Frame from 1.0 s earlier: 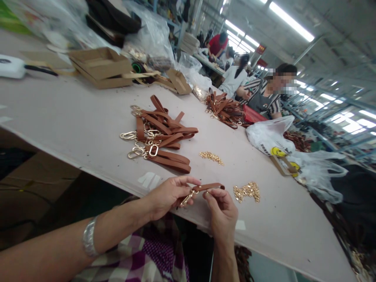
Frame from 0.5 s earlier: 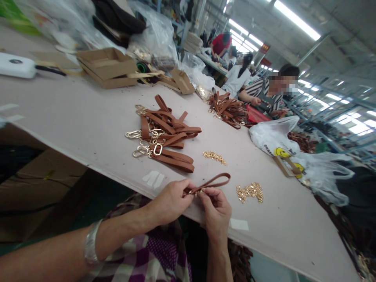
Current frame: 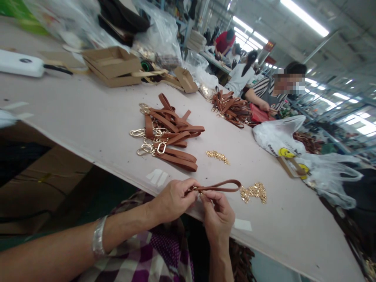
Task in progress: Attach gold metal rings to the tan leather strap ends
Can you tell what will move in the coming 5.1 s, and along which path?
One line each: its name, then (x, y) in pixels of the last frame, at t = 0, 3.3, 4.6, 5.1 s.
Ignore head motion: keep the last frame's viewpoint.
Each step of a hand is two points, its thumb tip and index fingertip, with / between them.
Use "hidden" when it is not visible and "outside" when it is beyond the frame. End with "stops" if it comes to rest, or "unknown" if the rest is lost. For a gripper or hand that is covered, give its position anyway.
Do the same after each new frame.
left hand: (196, 194)/(202, 195) (141, 121)/(148, 122) (221, 132)/(217, 135) unknown
right hand: (205, 197)/(204, 195) (228, 206)/(226, 197) unknown

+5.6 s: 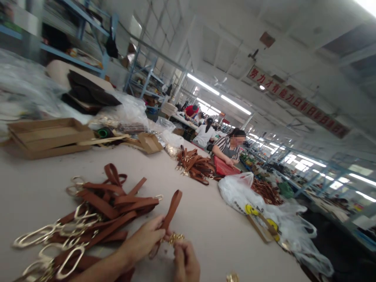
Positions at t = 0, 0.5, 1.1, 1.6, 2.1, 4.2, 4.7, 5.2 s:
tan leather loop strap with gold clasp: (169, 217) (184, 222) (185, 221) (191, 226) (190, 225) hidden (194, 249) (195, 250)
left hand: (172, 228)/(172, 225) (177, 247)/(185, 245) (175, 249)/(181, 250) (177, 250)/(188, 247) (176, 252)/(189, 246) unknown

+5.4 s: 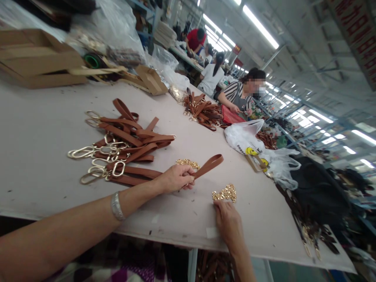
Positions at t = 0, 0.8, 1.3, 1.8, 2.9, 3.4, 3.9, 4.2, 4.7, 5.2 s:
tan leather loop strap with gold clasp: (204, 168) (204, 168) (205, 169) (208, 172) (212, 175) hidden hidden hidden hidden hidden
tan leather loop strap with gold clasp: hidden hidden hidden hidden hidden hidden hidden (134, 149) (171, 146) (195, 145)
left hand: (195, 180)/(194, 179) (193, 180)/(192, 179) (192, 179)/(192, 179) (193, 181)/(194, 183) (192, 184)/(198, 185) (147, 160)/(143, 157) (130, 150)/(125, 152) (128, 149)/(128, 154) (158, 154)/(164, 151) (189, 147)/(190, 145)
right hand: (218, 207)/(213, 204) (220, 208)/(218, 203) (218, 207)/(215, 201) (213, 201)/(212, 200) (199, 184)/(209, 181) unknown

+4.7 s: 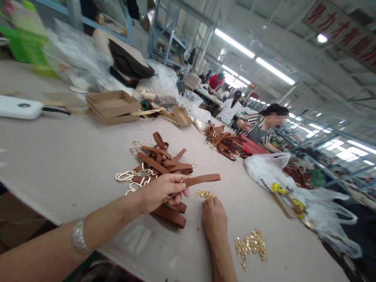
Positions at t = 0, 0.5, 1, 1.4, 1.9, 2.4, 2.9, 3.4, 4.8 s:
tan leather loop strap with gold clasp: (199, 180) (218, 179) (222, 192) (225, 196) (228, 199) (225, 201) (216, 196) (216, 200) (227, 205)
left hand: (187, 188)/(191, 184) (213, 182)/(212, 178) (212, 200)/(215, 197) (212, 202)/(217, 201) (214, 205)/(220, 203) (213, 198)/(213, 197) (211, 208)/(210, 204) (210, 210)/(209, 207) (209, 215)/(215, 217)
right hand: (207, 205)/(204, 209) (213, 205)/(208, 206) (216, 204)/(214, 201) (215, 203)/(213, 201) (217, 204)/(218, 206) (230, 222)/(231, 219) (248, 268)/(242, 263) (250, 268)/(243, 257) (217, 214)/(220, 218)

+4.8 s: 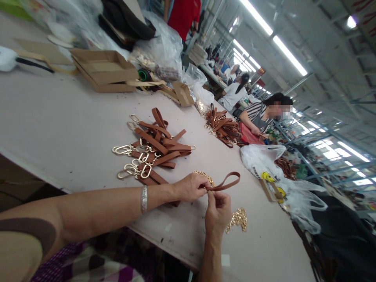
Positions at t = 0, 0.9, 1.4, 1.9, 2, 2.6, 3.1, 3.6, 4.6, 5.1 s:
tan leather loop strap with gold clasp: (150, 140) hidden hidden (138, 143) (140, 138) (160, 170) (155, 189) (151, 191) (129, 176) (153, 179)
tan leather loop strap with gold clasp: hidden hidden hidden hidden hidden hidden hidden hidden (173, 149) (156, 170)
left hand: (204, 191)/(209, 193) (153, 135)/(158, 138) unknown

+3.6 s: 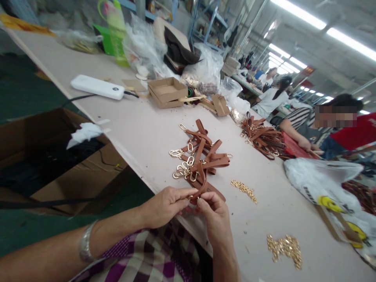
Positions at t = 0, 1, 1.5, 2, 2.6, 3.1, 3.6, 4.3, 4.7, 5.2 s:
tan leather loop strap with gold clasp: (201, 190) (186, 174) (204, 180) (224, 186) (280, 209) (276, 213) (276, 213) (312, 274) hidden hidden
tan leather loop strap with gold clasp: hidden (217, 155) (203, 172) (210, 167) (210, 167) (210, 167) (210, 167) (210, 167) (210, 165) (228, 161)
left hand: (192, 203)/(205, 195) (170, 179)/(169, 186) unknown
right hand: (199, 199)/(199, 201) (211, 164)/(203, 157) (215, 172)/(207, 156) (266, 240)/(263, 232) (280, 257)/(270, 244) (264, 222)/(265, 219) (264, 220)/(263, 219) (285, 273)/(306, 265) unknown

